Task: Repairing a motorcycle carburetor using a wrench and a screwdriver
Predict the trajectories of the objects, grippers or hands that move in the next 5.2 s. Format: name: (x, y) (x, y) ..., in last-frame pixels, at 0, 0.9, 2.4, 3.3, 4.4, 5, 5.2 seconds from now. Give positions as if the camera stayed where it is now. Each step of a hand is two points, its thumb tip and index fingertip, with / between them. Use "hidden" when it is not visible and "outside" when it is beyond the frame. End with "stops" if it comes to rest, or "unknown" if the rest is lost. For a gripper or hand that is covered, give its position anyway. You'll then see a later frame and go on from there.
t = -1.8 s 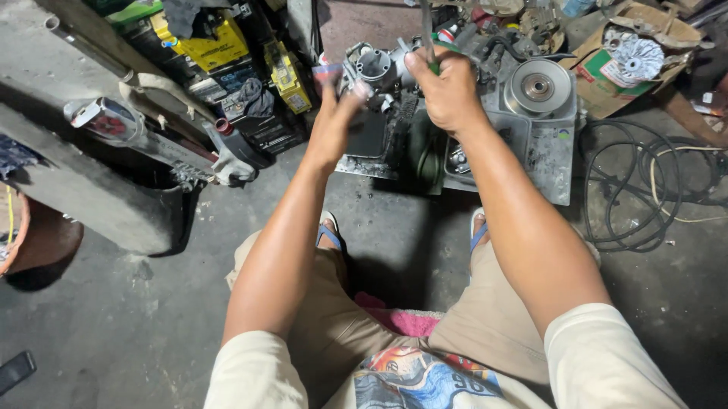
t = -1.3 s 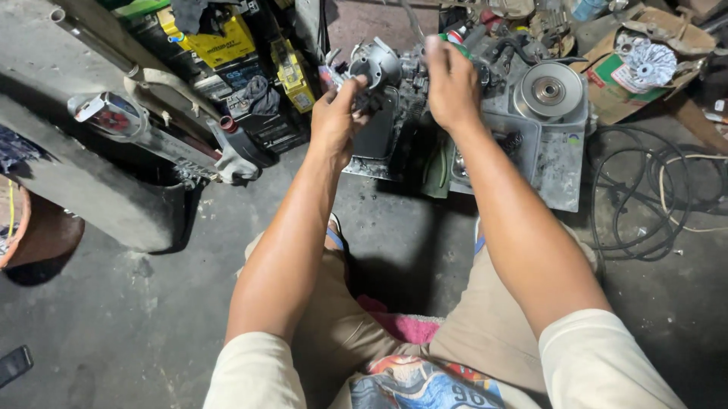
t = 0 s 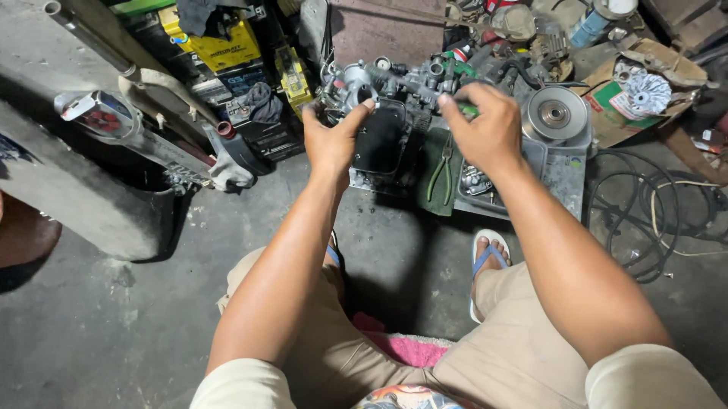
silver metal carburetor: (349, 93) (365, 100) (369, 89) (362, 92) (350, 92) stops
green-handled toothbrush: (430, 94) (418, 94) (423, 90) (417, 90) (408, 92) (405, 93) (405, 102)
left hand: (373, 102)/(329, 99) (394, 121)/(340, 85) (398, 113)/(343, 76) (394, 110)/(341, 84) (337, 76)/(348, 94) (327, 87)/(356, 97) (315, 84)/(347, 85)
right hand: (446, 99)/(455, 104) (443, 106)/(449, 107) (445, 104)/(449, 104) (442, 107)/(444, 107) (434, 110)/(435, 112) (429, 113)/(435, 111) (428, 117)/(432, 118)

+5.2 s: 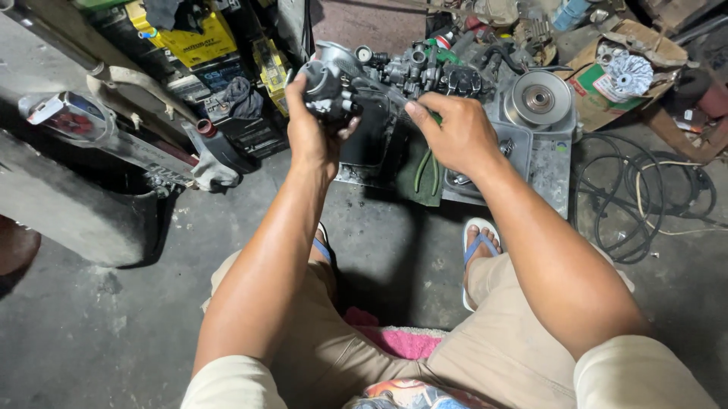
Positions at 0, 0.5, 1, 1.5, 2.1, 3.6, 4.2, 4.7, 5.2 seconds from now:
green-handled toothbrush: (391, 94) (391, 90) (396, 83) (400, 83) (401, 83) (394, 90) (391, 98) (415, 98) (413, 105)
left hand: (296, 78)/(330, 78) (293, 78)/(327, 85) (323, 83)/(340, 103) (326, 82)/(339, 101) (311, 77)/(334, 95) (366, 95)/(318, 85) (356, 109)/(309, 106) (356, 107)/(315, 97) (369, 113)/(315, 90)
right hand: (415, 110)/(420, 111) (419, 109)/(423, 114) (419, 103)/(425, 103) (421, 100)/(427, 98) (423, 99)/(428, 101) (417, 110)/(418, 112) (421, 116)/(422, 114) (439, 117)/(444, 112) (436, 126)/(432, 111)

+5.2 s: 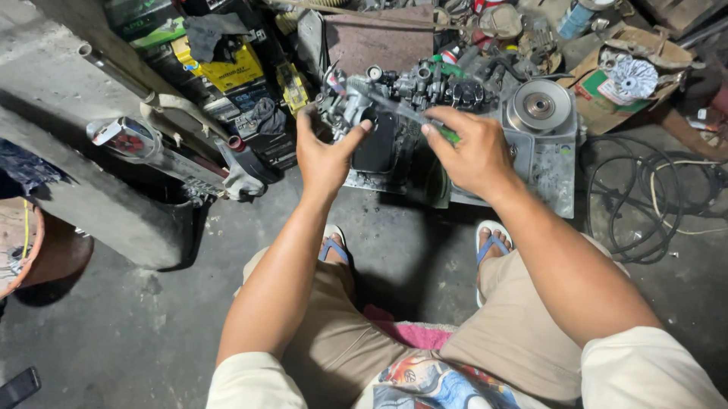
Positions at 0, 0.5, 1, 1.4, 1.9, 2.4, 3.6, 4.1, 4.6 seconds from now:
right hand: (431, 131)/(427, 119) (431, 140)/(429, 129) (443, 136)/(442, 127) (437, 139)/(436, 129) (438, 138)/(437, 127) (436, 137)/(434, 125) (442, 125)/(442, 112) (445, 126)/(445, 113) (440, 130)/(440, 119)

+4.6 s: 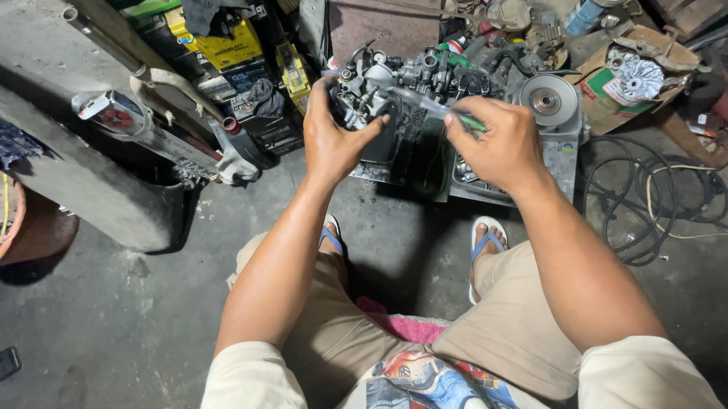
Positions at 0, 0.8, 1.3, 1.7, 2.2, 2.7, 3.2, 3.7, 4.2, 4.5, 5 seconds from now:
silver metal carburetor: (359, 94) (360, 94) (359, 92) (361, 91) (372, 99) (376, 108) (379, 109) (380, 114) (371, 107) (362, 103) (360, 101)
green-handled toothbrush: (432, 107) (431, 115) (431, 116) (433, 107) (430, 109) (432, 110) (433, 111) (441, 113) (435, 117) (416, 125) (420, 125)
left hand: (382, 120)/(338, 77) (380, 122)/(337, 78) (379, 121)/(336, 77) (380, 119)/(339, 75) (387, 128)/(350, 77) (392, 137)/(360, 81) (390, 138)/(364, 80) (390, 145)/(367, 85) (384, 135)/(353, 92) (372, 131)/(342, 96) (371, 127)/(336, 88)
right hand: (455, 120)/(456, 109) (454, 127)/(453, 112) (454, 129)/(453, 114) (457, 122)/(460, 107) (454, 122)/(452, 108) (460, 119)/(462, 105) (461, 123)/(460, 110) (472, 117)/(471, 108) (460, 117)/(478, 114) (442, 129)/(458, 121) (444, 134)/(460, 134)

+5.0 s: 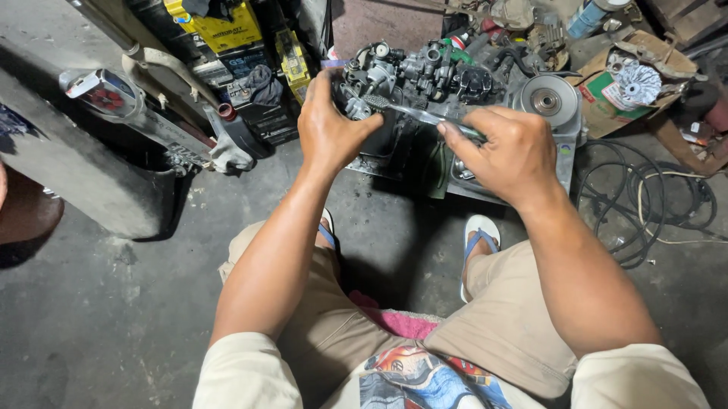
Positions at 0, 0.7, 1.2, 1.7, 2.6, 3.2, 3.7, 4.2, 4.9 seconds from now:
silver metal carburetor: (364, 90) (365, 88) (362, 85) (360, 85) (362, 84) (367, 86) (369, 89) (380, 96) (371, 86)
green-handled toothbrush: (425, 117) (421, 114) (413, 114) (413, 111) (401, 111) (393, 107) (406, 117) (410, 117) (430, 91)
left hand: (374, 117)/(340, 75) (376, 117)/(342, 76) (372, 116)/(336, 70) (371, 112)/(336, 67) (372, 113)/(337, 65) (375, 116)/(345, 68) (378, 118)/(349, 66) (387, 123)/(362, 70) (388, 117)/(351, 70)
right hand: (450, 128)/(466, 128) (447, 125)/(463, 125) (441, 128)/(458, 132) (436, 123)/(452, 125) (423, 127)/(439, 128) (412, 125)/(434, 133) (427, 134)/(450, 145) (425, 132)/(448, 147) (449, 109)/(462, 114)

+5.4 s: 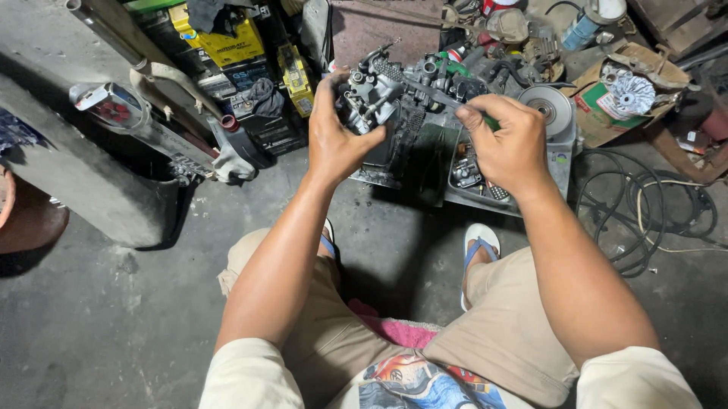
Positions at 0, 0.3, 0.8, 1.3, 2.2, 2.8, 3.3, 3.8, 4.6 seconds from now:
silver metal carburetor: (370, 99) (378, 103) (382, 109) (384, 111) (390, 112) (388, 114) (391, 113) stops
green-handled toothbrush: (441, 98) (422, 108) (431, 103) (441, 103) (444, 98) (436, 99) (446, 98) (443, 99) (453, 89)
left hand: (383, 126)/(347, 75) (391, 129)/(361, 78) (391, 137)/(366, 82) (392, 141)/(367, 86) (387, 144)/(373, 86) (389, 145)/(372, 86) (389, 147)/(376, 87) (390, 149)/(377, 88) (392, 153)/(382, 91)
right hand: (463, 112)/(468, 109) (445, 117)/(451, 114) (455, 111)/(469, 106) (468, 103)/(478, 116) (471, 107)/(480, 110) (460, 105)/(470, 108) (472, 105)/(482, 107) (468, 106)/(474, 112) (475, 98)/(483, 103)

